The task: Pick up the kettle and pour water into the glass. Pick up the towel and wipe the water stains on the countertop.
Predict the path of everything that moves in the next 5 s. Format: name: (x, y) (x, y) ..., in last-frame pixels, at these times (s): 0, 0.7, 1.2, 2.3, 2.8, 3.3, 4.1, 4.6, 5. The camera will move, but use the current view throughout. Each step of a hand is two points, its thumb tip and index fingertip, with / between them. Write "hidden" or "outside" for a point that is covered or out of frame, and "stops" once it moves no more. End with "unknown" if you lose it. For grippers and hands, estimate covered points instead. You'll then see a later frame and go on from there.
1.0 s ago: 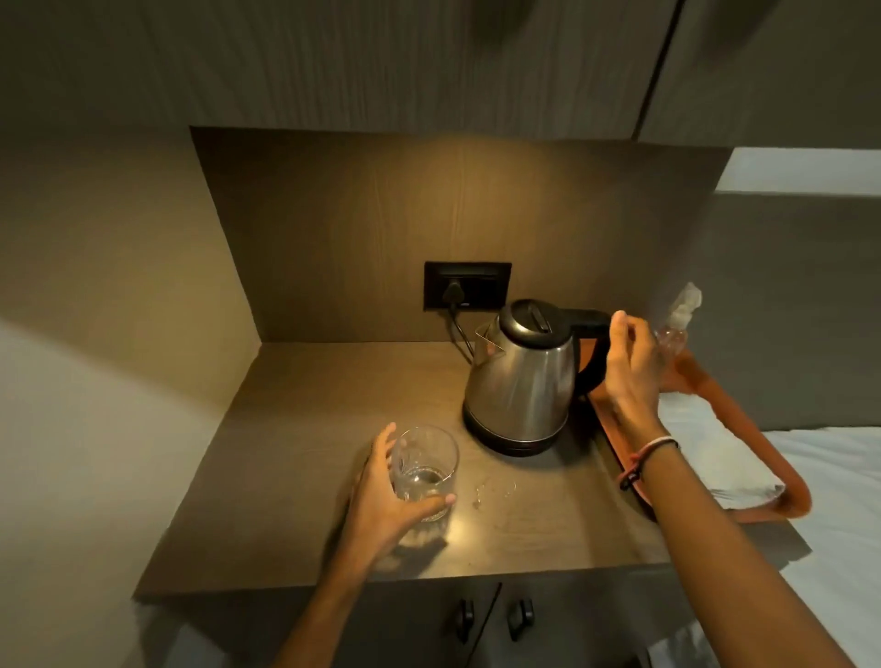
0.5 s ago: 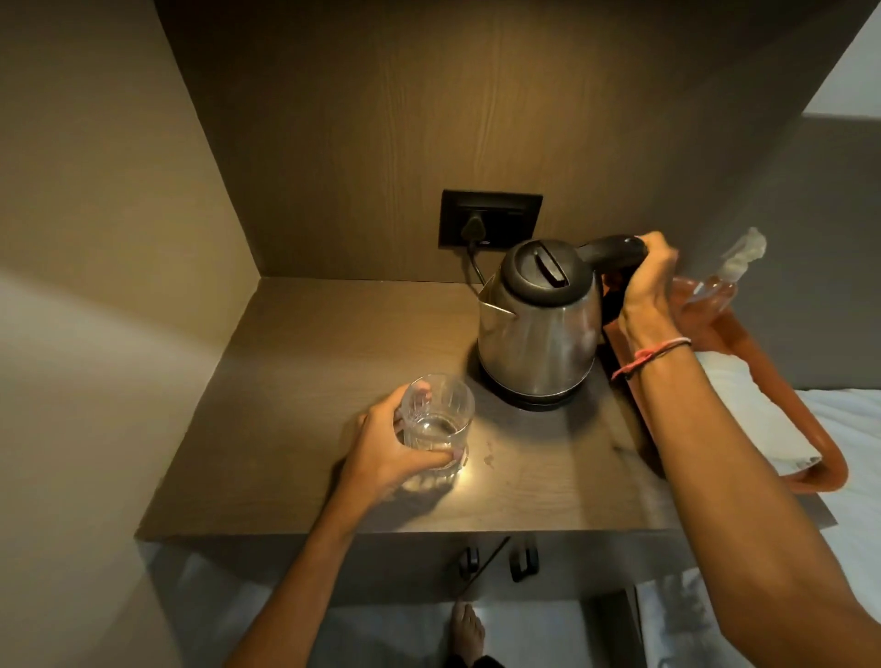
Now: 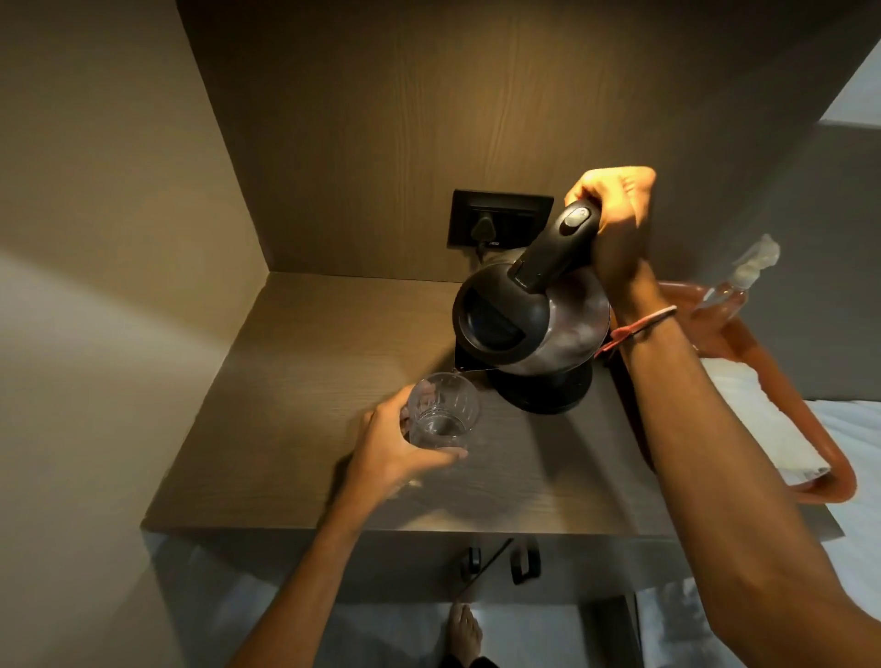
stainless steel electric kettle: (534, 314) (531, 322) (532, 319) (555, 326) stops
folded white towel: (757, 417) (757, 417) (757, 417) (757, 417) (757, 417) (757, 417) (763, 426) (797, 410) (757, 428)
left hand: (470, 457)/(439, 391) (469, 457)/(443, 389) (467, 459)/(438, 390) (507, 337)/(498, 263) (547, 320)/(551, 257) (518, 293)/(468, 206) (726, 389)/(687, 367) (766, 395)/(710, 373) (636, 390)/(585, 335)
right hand: (585, 202)/(583, 222) (561, 175)/(547, 219) (560, 168)/(544, 213) (674, 254)/(667, 262) (684, 282)/(667, 288) (610, 256)/(638, 207) (786, 404)/(797, 398) (826, 409)/(768, 382) (746, 448)/(729, 395)

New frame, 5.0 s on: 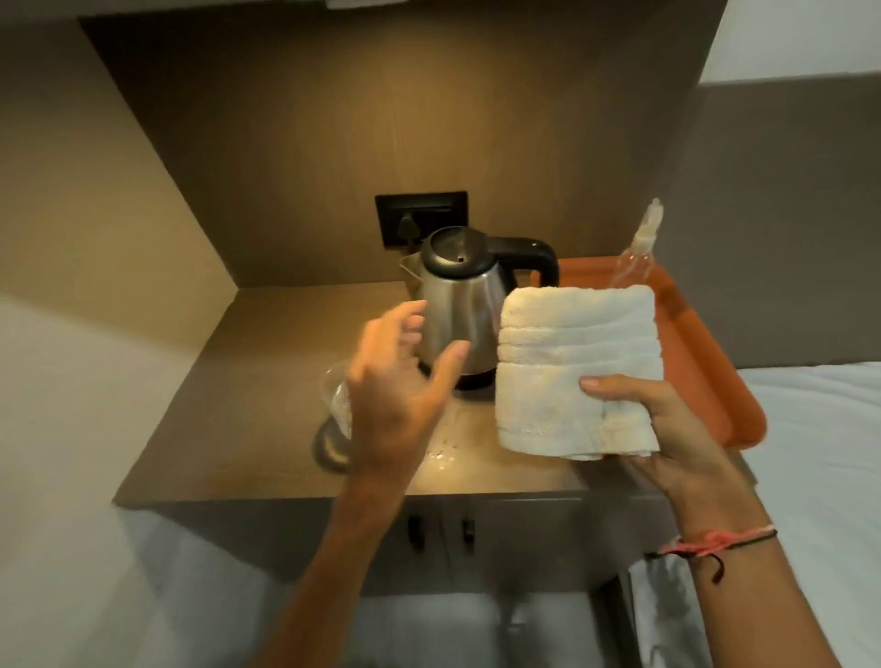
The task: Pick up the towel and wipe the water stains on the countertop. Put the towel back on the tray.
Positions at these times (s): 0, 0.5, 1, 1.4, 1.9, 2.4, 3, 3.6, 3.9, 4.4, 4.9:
clear drinking glass: (340, 399) (361, 397) (275, 375) (228, 360) (213, 360) (202, 355) (280, 387) (377, 407) (376, 405) (384, 402) (384, 402)
folded white towel: (578, 370) (500, 385) (458, 420) (377, 401) (357, 323) (363, 307) (395, 438) (502, 391) (490, 396) (587, 369) (652, 385)
left hand: (462, 346)/(421, 304) (389, 429)/(351, 375) (299, 416)/(272, 358) (253, 403)/(232, 341) (230, 395)/(212, 338) (219, 388)/(205, 333) (305, 423)/(286, 366) (393, 438)/(370, 378) (399, 441)/(374, 379) (566, 360)/(529, 290) (643, 397)/(612, 335)
right hand: (579, 391)/(569, 345) (494, 445)/(523, 373) (408, 432)/(467, 404) (337, 411)/(383, 370) (332, 339)/(363, 303) (349, 329)/(363, 301) (388, 474)/(389, 444) (538, 389)/(543, 389) (526, 390)/(534, 389) (621, 359)/(606, 365) (664, 395)/(671, 340)

